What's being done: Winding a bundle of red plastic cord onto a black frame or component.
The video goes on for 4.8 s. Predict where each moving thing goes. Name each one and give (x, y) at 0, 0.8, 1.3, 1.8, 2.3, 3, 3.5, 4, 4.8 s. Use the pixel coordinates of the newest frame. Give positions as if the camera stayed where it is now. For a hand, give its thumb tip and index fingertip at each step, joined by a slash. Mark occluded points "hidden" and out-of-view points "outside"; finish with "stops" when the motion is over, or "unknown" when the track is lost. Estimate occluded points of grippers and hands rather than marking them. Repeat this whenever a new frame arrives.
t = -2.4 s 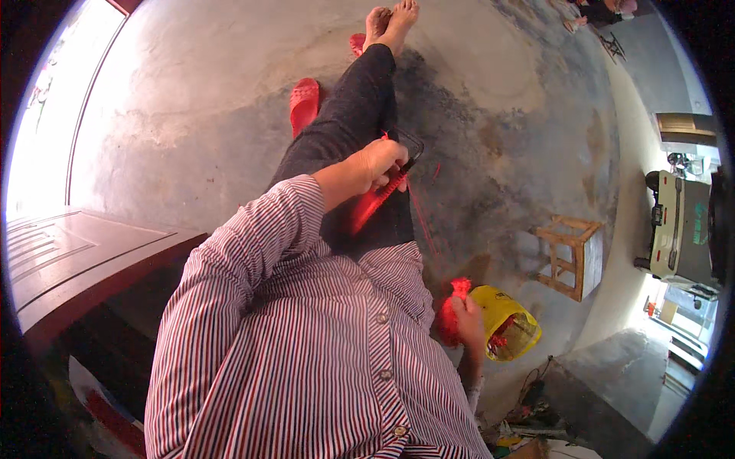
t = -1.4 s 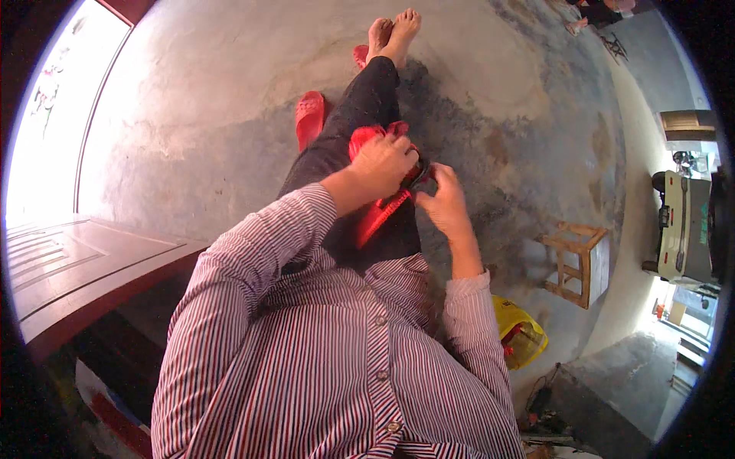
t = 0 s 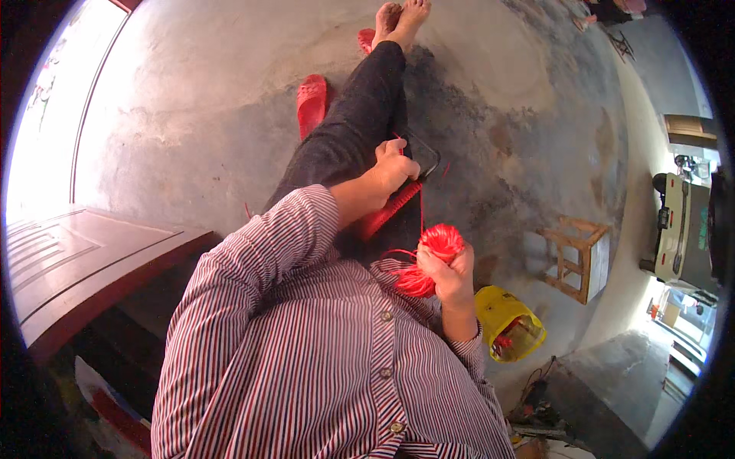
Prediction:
red plastic cord bundle: (431, 259) (419, 211) (489, 250) (426, 181) (538, 270) (474, 279) (433, 185) (434, 169) (501, 373)
black frame partly wrapped in red cord: (399, 189) (396, 195) (397, 181) (394, 190) (394, 192) (391, 192) (384, 219) (392, 194) (392, 190)
left hand: (414, 174)/(400, 142) (390, 139)/(403, 151) (421, 204)/(442, 157) (412, 151)/(405, 151) (424, 160)/(421, 167) (412, 179)/(409, 179) (437, 187)/(455, 159) (408, 172)/(420, 150) (432, 180)/(424, 161)
right hand: (426, 250)/(427, 246) (403, 195)/(404, 194) (515, 262)/(502, 214) (406, 190)/(414, 173) (547, 266)/(539, 255) (484, 276)/(473, 266) (466, 206)/(448, 197) (440, 185)/(456, 168) (543, 376)/(540, 353)

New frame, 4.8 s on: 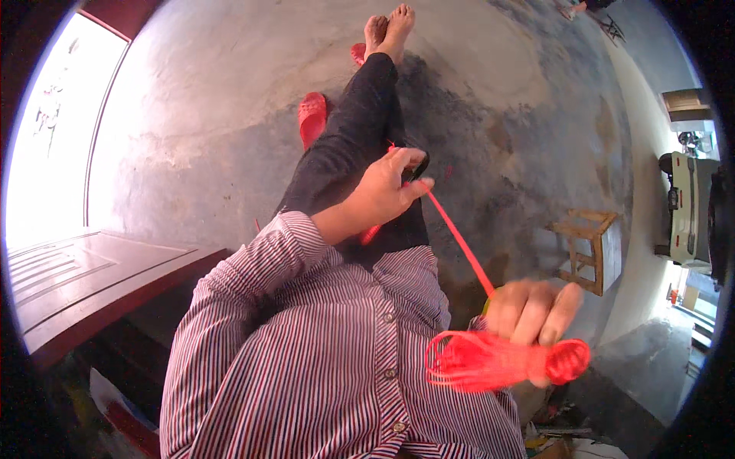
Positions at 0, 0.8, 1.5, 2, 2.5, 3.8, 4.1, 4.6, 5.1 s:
red plastic cord bundle: (505, 360) (440, 180) (478, 275) (419, 171) (433, 170) (398, 290) (445, 392) (531, 407) (409, 174)
left hand: (429, 180)/(419, 163) (422, 164)/(424, 172) (412, 177)/(409, 174) (402, 162)/(426, 150) (406, 174)/(414, 153) (407, 200)/(407, 171) (411, 198)/(406, 180) (414, 188)/(405, 185) (406, 159)/(399, 160)
right hand: (551, 361)/(545, 336) (443, 196)/(456, 178) (492, 262)/(487, 249) (470, 198)/(450, 184) (438, 180)/(452, 167) (413, 256)/(379, 239) (454, 400)/(419, 358) (570, 415)/(542, 381) (408, 178)/(414, 164)

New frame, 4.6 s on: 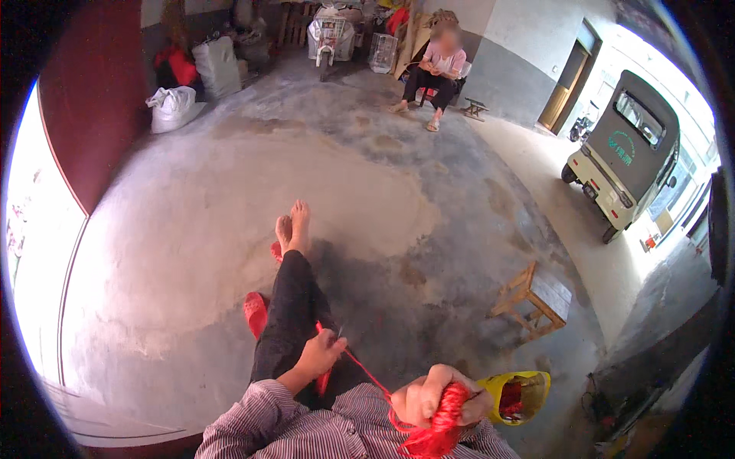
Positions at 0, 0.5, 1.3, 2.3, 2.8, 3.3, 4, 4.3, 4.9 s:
red plastic cord bundle: (440, 425) (339, 338) (505, 369) (355, 359) (305, 324) (469, 349) (381, 357) (367, 388) (365, 336)
black frame partly wrapped in red cord: (326, 357) (325, 359) (329, 357) (330, 340) (327, 355) (330, 358) (336, 359) (337, 360) (331, 358)
left hand: (345, 346)/(338, 346) (332, 328)/(328, 330) (336, 324)/(335, 333) (364, 364)/(365, 351) (328, 337)/(330, 325) (332, 342)/(323, 330) (337, 342)/(325, 329) (338, 337)/(330, 330) (325, 316)/(324, 318)
right hand: (490, 417)/(431, 406) (340, 341)/(341, 329) (518, 341)/(500, 354) (364, 354)/(346, 359) (341, 341)/(345, 328) (489, 333)/(482, 323) (370, 350)/(372, 350) (353, 391)/(361, 388) (363, 341)/(363, 329)

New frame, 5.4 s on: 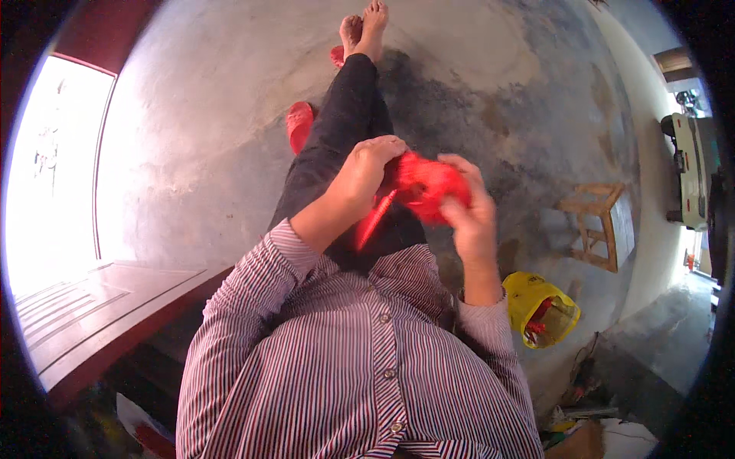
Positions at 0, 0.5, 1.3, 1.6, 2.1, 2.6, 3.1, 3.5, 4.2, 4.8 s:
red plastic cord bundle: (431, 187) (503, 279) (350, 131) (417, 161) (455, 330) (497, 392) (407, 184) (399, 180) (487, 301) (464, 262)
left hand: (395, 150)/(401, 164) (399, 169)/(400, 167) (379, 159)/(392, 144) (389, 168)/(391, 149) (402, 195)/(396, 180) (396, 187)/(393, 175) (388, 168)/(389, 167) (396, 157)/(397, 165) (391, 165)/(396, 163) (389, 171)/(392, 174)
right hand: (442, 196)/(450, 171) (521, 273)/(510, 259) (410, 172)/(415, 153) (436, 177)/(445, 168) (496, 353)/(482, 323) (520, 405)/(451, 355) (405, 184)/(407, 167) (394, 191)/(408, 163) (499, 276)/(483, 277) (485, 241)/(470, 243)

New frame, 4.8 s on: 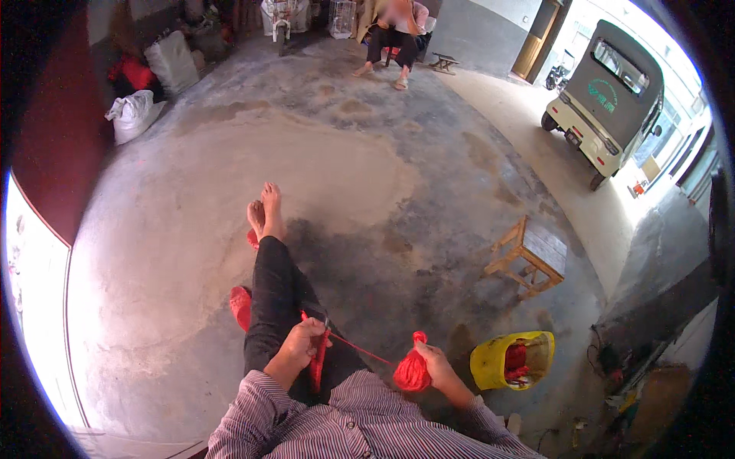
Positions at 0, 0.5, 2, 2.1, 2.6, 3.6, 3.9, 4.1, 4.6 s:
red plastic cord bundle: (413, 365) (357, 367) (358, 310) (373, 359) (444, 408) (466, 302) (518, 344) (483, 349) (346, 330)
black frame partly wrapped in red cord: (317, 348) (316, 334) (323, 347) (325, 344) (320, 346) (319, 347) (323, 344) (322, 345) (298, 323)
left hand: (319, 325)/(322, 327) (366, 365)/(360, 341) (334, 335)/(324, 318) (337, 336)/(327, 322) (328, 316)/(316, 306) (319, 310)/(319, 313) (324, 310)/(326, 311) (325, 321)/(325, 321) (343, 338)/(338, 316)
right hand: (421, 341)/(411, 349) (361, 342)/(343, 349) (368, 307)/(366, 296) (401, 333)/(380, 322) (470, 417)/(461, 393) (482, 293)/(461, 277) (523, 342)/(529, 321) (490, 337)/(488, 329) (368, 335)/(353, 339)

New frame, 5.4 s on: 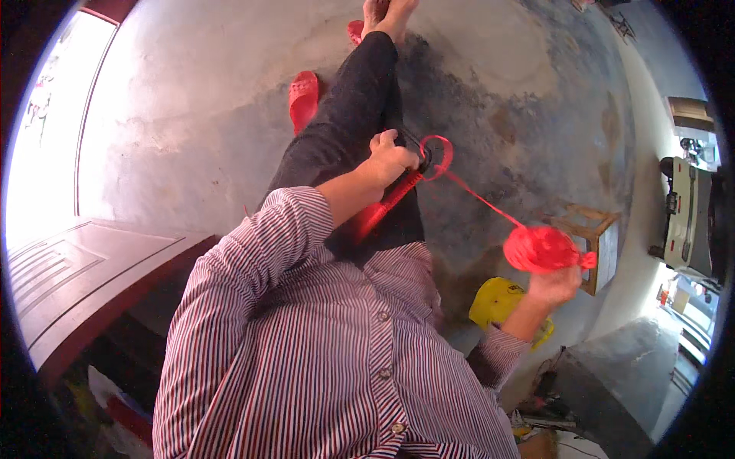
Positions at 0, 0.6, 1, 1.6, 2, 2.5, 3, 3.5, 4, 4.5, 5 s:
red plastic cord bundle: (544, 250) (458, 220) (455, 235) (515, 264) (421, 186) (544, 225) (496, 287) (425, 171) (423, 163) (458, 406) (485, 287)
black frame partly wrapped in red cord: (393, 189) (391, 187) (395, 182) (394, 155) (389, 187) (388, 190) (387, 187) (378, 214) (386, 193) (393, 182) (387, 194)
left hand: (415, 163)/(393, 135) (414, 162)/(397, 137) (415, 172)/(406, 133) (439, 192)/(449, 161) (408, 136)/(397, 134) (425, 133)/(422, 146) (411, 163)/(415, 167) (424, 180)/(439, 156) (402, 158)/(409, 137) (414, 187)/(414, 161) (417, 143)/(421, 142)
right hand: (572, 275)/(576, 247) (469, 213)/(458, 200) (462, 230)/(457, 216) (550, 279)/(543, 224) (415, 178)/(422, 157) (583, 228)/(570, 201) (521, 265)/(512, 259) (467, 196)/(437, 186) (434, 171)/(445, 152) (515, 402)/(473, 383) (517, 280)/(525, 267)

